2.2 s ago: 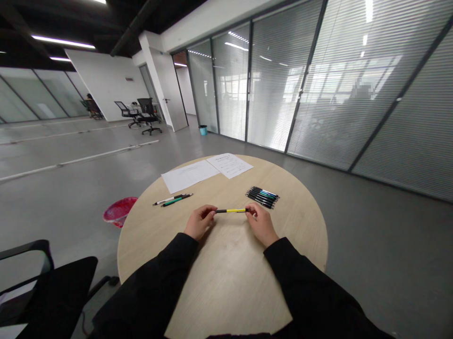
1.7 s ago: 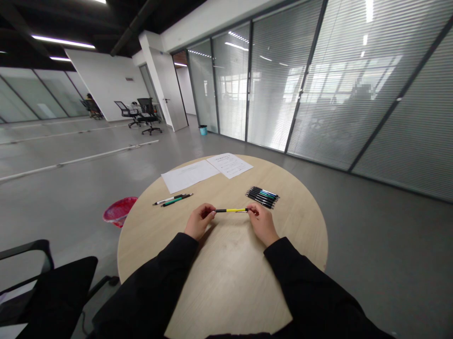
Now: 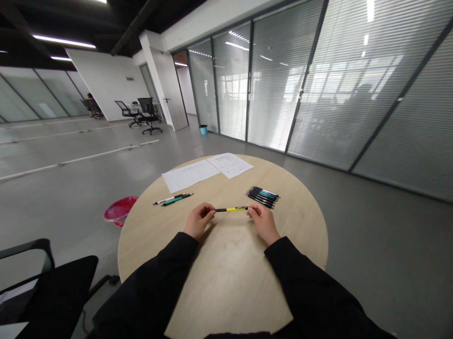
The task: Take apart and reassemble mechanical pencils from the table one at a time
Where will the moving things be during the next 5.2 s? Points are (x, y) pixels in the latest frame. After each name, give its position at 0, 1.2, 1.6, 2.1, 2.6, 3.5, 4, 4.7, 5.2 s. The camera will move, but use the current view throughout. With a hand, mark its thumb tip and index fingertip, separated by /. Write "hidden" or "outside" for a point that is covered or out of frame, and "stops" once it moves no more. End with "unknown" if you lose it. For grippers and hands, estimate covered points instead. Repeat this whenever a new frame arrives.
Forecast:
yellow and black mechanical pencil: (231, 209) (231, 209) (231, 209) (231, 209) (231, 209) (231, 210) (229, 210) (221, 214) (220, 217)
right hand: (249, 208)/(247, 209) (249, 209)/(248, 208) (250, 208)/(248, 208) (250, 208)/(248, 210) (250, 207)/(249, 211) (250, 207)/(249, 214) (248, 209)/(248, 217) (236, 222)/(233, 228) (228, 237)/(216, 226)

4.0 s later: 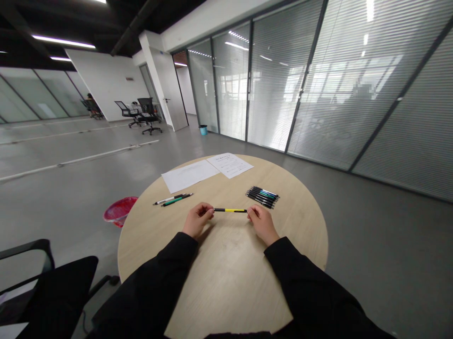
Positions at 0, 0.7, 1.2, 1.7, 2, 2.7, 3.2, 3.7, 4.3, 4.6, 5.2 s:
yellow and black mechanical pencil: (229, 210) (221, 214) (220, 217) (222, 220) (222, 220) (222, 220) (221, 219) (223, 218) (222, 218) (220, 216) (223, 213)
left hand: (216, 210)/(213, 211) (213, 204)/(214, 204) (217, 205)/(218, 205) (223, 209)/(224, 209) (222, 209)/(223, 209) (223, 209)/(224, 211) (221, 209)/(222, 210) (223, 210)/(224, 212) (223, 210)/(223, 211) (218, 207)/(219, 209) (217, 207)/(216, 206)
right hand: (248, 209)/(248, 217) (236, 222)/(233, 228) (228, 237)/(216, 226) (223, 239)/(222, 235) (224, 239)/(221, 234) (224, 240)/(222, 236) (224, 240)/(222, 236) (224, 239)/(221, 235) (224, 238)/(221, 234) (227, 236)/(218, 225) (236, 222)/(237, 224)

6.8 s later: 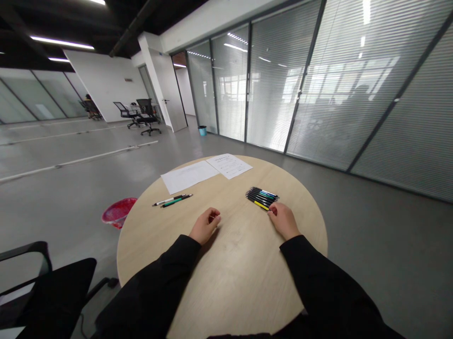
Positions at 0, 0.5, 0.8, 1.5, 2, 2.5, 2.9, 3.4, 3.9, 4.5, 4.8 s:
teal and black mechanical pencil: (176, 201) (176, 201) (176, 201) (176, 201) (176, 201) (176, 201) (175, 201) (175, 204) (174, 208) (173, 220) (191, 217)
left hand: (221, 217)/(219, 217) (221, 218)/(220, 218) (221, 218)/(220, 219) (220, 219)/(220, 220) (218, 217)/(218, 219) (203, 209)/(203, 207) (198, 206)/(196, 197) (196, 205)/(195, 199) (190, 204)/(192, 204) (194, 206)/(197, 207) (206, 209)/(211, 208)
right hand: (271, 212)/(270, 212) (272, 211)/(271, 209) (271, 211)/(271, 209) (270, 211)/(270, 209) (270, 211)/(270, 208) (269, 209)/(268, 205) (265, 210)/(263, 207) (264, 211)/(261, 207) (260, 213)/(256, 208) (255, 215)/(251, 209) (250, 217)/(246, 214)

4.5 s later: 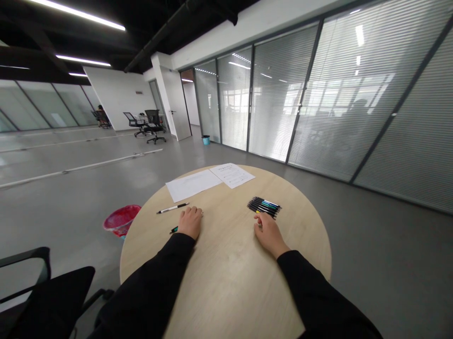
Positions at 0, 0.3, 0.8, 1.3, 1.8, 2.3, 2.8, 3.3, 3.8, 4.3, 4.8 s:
teal and black mechanical pencil: (178, 228) (196, 225) (232, 219) stops
left hand: (199, 215)/(201, 216) (210, 217)/(214, 217) (222, 221)/(223, 221) (222, 221)/(219, 220) stops
right hand: (259, 225)/(255, 219) (254, 227)/(249, 223) (244, 223)/(239, 211) (248, 220)/(245, 216) (251, 219)/(249, 218) (251, 219)/(249, 219) (250, 219)/(249, 218) (251, 219)/(249, 218) stops

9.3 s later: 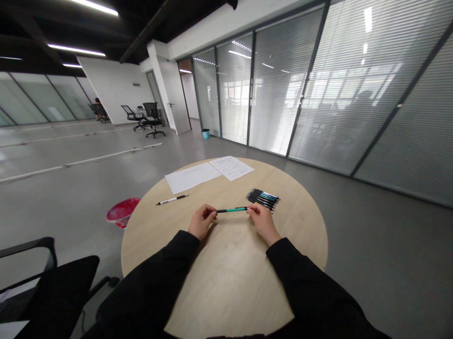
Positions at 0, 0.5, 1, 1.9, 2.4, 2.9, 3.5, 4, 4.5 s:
left hand: (218, 212)/(215, 213) (218, 212)/(215, 213) (218, 212)/(215, 213) (218, 212)/(215, 213) (218, 212)/(215, 214) (219, 213)/(216, 213) (218, 213)/(216, 214) (217, 211)/(216, 218) (217, 212)/(214, 223)
right hand: (247, 210)/(246, 209) (247, 209)/(247, 210) (248, 207)/(247, 212) (249, 207)/(249, 213) (249, 207)/(249, 213) (248, 207)/(249, 214) (244, 211)/(246, 220) stops

